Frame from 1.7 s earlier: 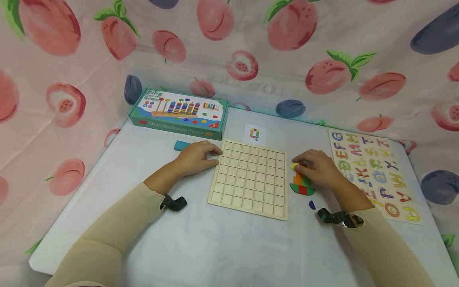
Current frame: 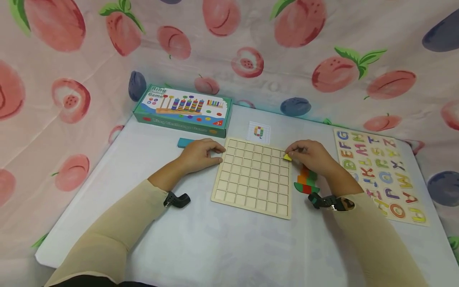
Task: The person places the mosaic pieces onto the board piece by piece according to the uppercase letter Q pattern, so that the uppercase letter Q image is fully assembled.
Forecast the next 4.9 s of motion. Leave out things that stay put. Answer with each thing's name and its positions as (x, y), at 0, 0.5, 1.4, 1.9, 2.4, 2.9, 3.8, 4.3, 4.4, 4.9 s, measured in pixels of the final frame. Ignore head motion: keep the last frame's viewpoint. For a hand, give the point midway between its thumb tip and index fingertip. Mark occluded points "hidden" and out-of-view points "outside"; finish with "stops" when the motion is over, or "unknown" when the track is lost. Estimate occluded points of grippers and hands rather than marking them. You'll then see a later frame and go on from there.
yellow quarter-circle mosaic piece: (287, 158) (269, 151) (250, 154) stops
right hand: (288, 154) (270, 146) (250, 150) (248, 152) (249, 152) (250, 151) (271, 152) (289, 155) (292, 156) (306, 163)

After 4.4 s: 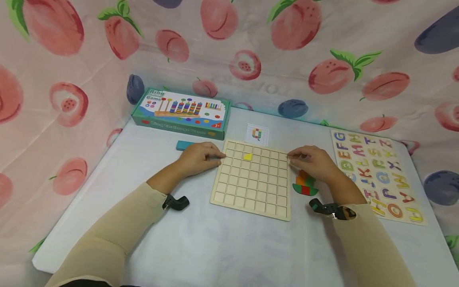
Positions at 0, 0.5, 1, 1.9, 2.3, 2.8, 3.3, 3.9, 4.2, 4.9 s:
red square mosaic piece: hidden (305, 167) (305, 167) (302, 165) (290, 160) (269, 157) (258, 158) stops
right hand: (290, 158) (304, 164) (306, 165) (303, 161) (292, 156) (270, 153) (259, 153) (257, 155) (257, 155) (266, 153)

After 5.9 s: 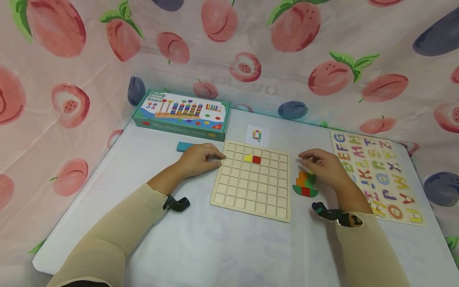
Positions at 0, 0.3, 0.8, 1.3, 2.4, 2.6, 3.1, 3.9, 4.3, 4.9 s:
yellow quarter-circle mosaic piece: (313, 171) (313, 171) (312, 170) (313, 169) (301, 161) (295, 159) (279, 157) (264, 160) stops
right hand: (302, 158) (310, 161) (312, 168) (312, 168) (301, 158) (295, 156) (279, 153) (265, 157) stops

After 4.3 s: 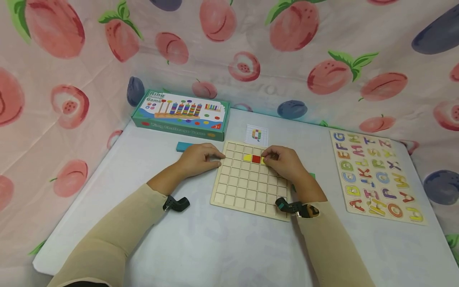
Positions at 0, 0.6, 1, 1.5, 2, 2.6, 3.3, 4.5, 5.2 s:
light green square mosaic piece: (311, 176) (311, 176) (311, 176) (311, 176) (311, 176) (311, 176) (312, 175) (289, 165) (268, 166)
right hand: (264, 158) (265, 158) (275, 156) (290, 159) (304, 165) (311, 173) (314, 174) (292, 162) (271, 162)

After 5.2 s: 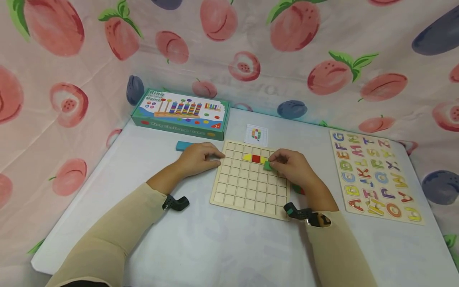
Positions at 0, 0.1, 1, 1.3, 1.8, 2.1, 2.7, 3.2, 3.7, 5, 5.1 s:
right hand: (271, 162) (269, 163) (266, 166) (266, 166) (279, 164) (295, 166) (308, 174) (309, 180) (312, 181) (315, 173) (313, 172)

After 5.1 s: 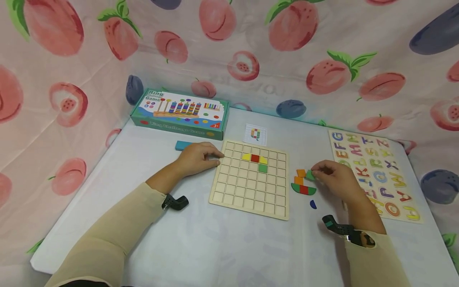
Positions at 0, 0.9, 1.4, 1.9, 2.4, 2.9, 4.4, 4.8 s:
light green square mosaic piece: (310, 175) (275, 172) (263, 175) stops
right hand: (312, 171) (278, 168) (266, 171) (264, 174) (263, 174) (279, 167) (307, 169) (306, 167)

